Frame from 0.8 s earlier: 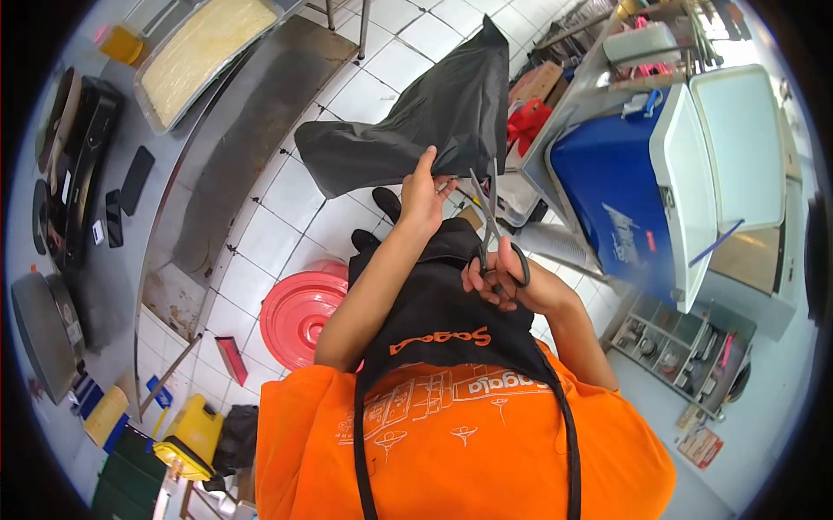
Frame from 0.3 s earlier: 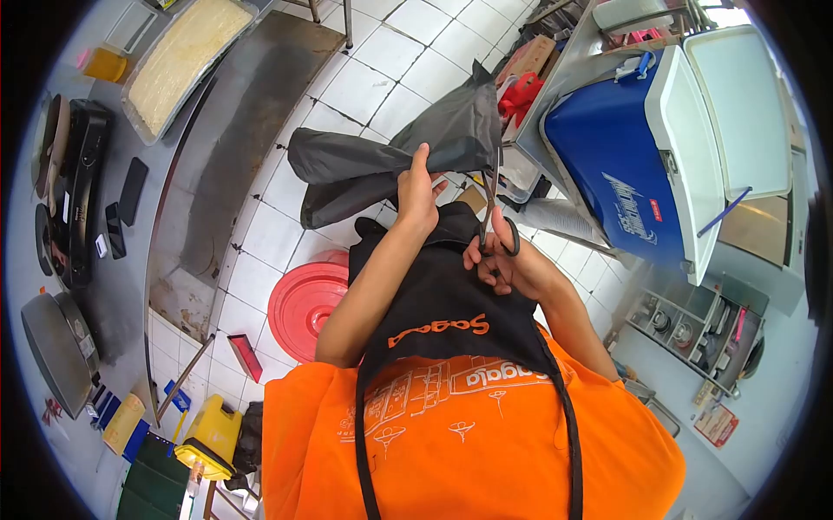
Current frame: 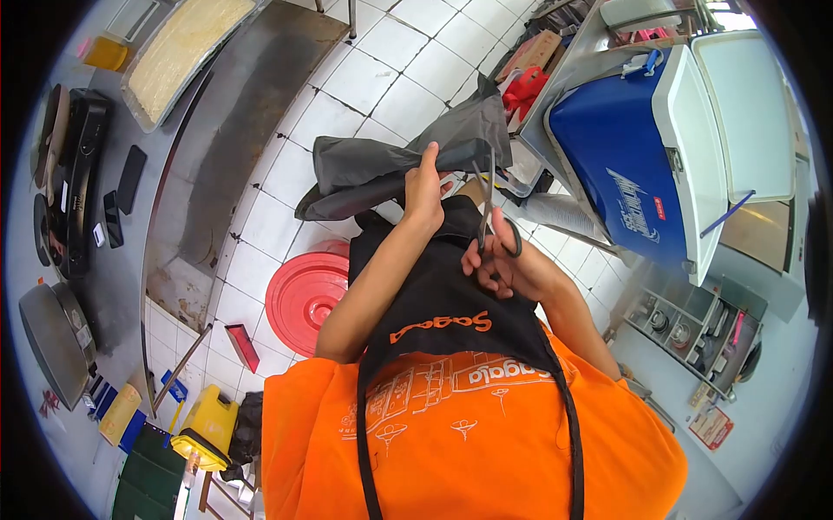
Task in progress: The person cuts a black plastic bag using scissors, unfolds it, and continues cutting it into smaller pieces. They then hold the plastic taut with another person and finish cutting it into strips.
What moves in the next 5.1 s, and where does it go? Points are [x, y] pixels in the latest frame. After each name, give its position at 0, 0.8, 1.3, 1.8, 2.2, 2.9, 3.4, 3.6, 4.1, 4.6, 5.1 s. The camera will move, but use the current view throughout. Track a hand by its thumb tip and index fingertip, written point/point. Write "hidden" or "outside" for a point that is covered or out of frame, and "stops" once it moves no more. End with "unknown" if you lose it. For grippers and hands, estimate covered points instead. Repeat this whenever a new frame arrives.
black plastic bag: [416, 156] [441, 158] [434, 164] [439, 170] [419, 171] [459, 156] [470, 158] [470, 160] [484, 165] [431, 184] [408, 195]
black-handled scissors: [489, 204] [508, 197] [491, 205] [487, 219] [461, 226] [504, 201] [510, 200] [506, 199] [516, 186] [484, 137] [481, 114]
left hand: [434, 142]/[442, 151] [462, 155]/[459, 158] [457, 181]/[444, 180] [450, 186]/[448, 187] [426, 185]/[427, 188] [477, 174]/[482, 185] [490, 184]/[487, 201] [486, 185]/[481, 201] [490, 212]/[488, 216] [422, 262]/[418, 248] [390, 294]/[389, 280]
right hand: [501, 201]/[480, 265] [520, 194]/[494, 248] [497, 205]/[487, 252] [483, 221]/[483, 265] [450, 235]/[465, 274] [519, 201]/[489, 253] [523, 194]/[495, 240] [519, 193]/[500, 240] [524, 168]/[486, 196] [485, 121]/[457, 152] [475, 100]/[442, 123]

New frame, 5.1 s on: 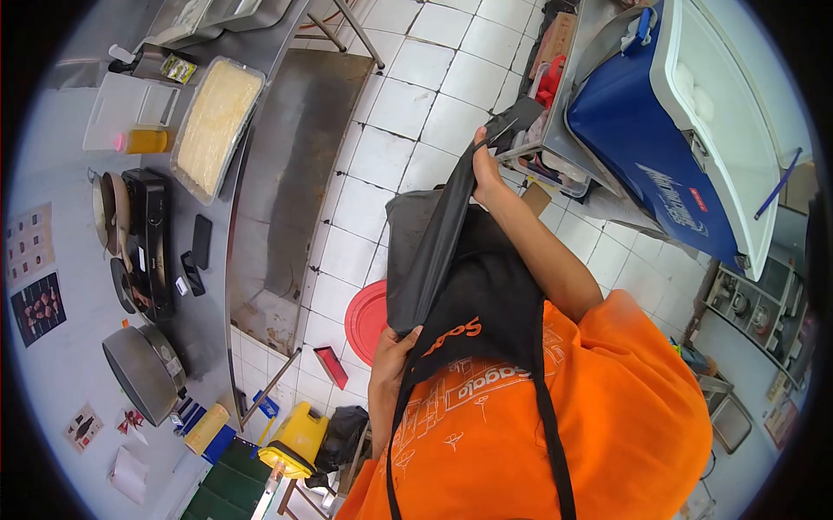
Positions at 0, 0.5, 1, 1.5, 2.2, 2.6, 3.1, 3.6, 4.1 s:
black plastic bag: [432, 234] [415, 226] [425, 230] [433, 221] [388, 245] [374, 246] [351, 206] [354, 146] [335, 199]
black-handled scissors: [495, 134] [467, 140] [495, 136] [518, 100] [419, 173] [367, 152] [327, 95] [387, 2] outside
left hand: [421, 326]/[423, 313] [393, 327]/[392, 312] [400, 340]/[394, 319] [400, 370]/[398, 358] [368, 322]/[382, 312] [370, 306]/[366, 308] [365, 250]/[342, 248] [327, 332]/[307, 320] [330, 377]/[318, 367]
right hand: [481, 124]/[464, 150] [463, 120]/[441, 166] [493, 119]/[468, 156] [515, 82]/[480, 105] [410, 180]/[420, 174] [376, 171]/[384, 157] [326, 133]/[339, 115] [403, 10]/outside outside

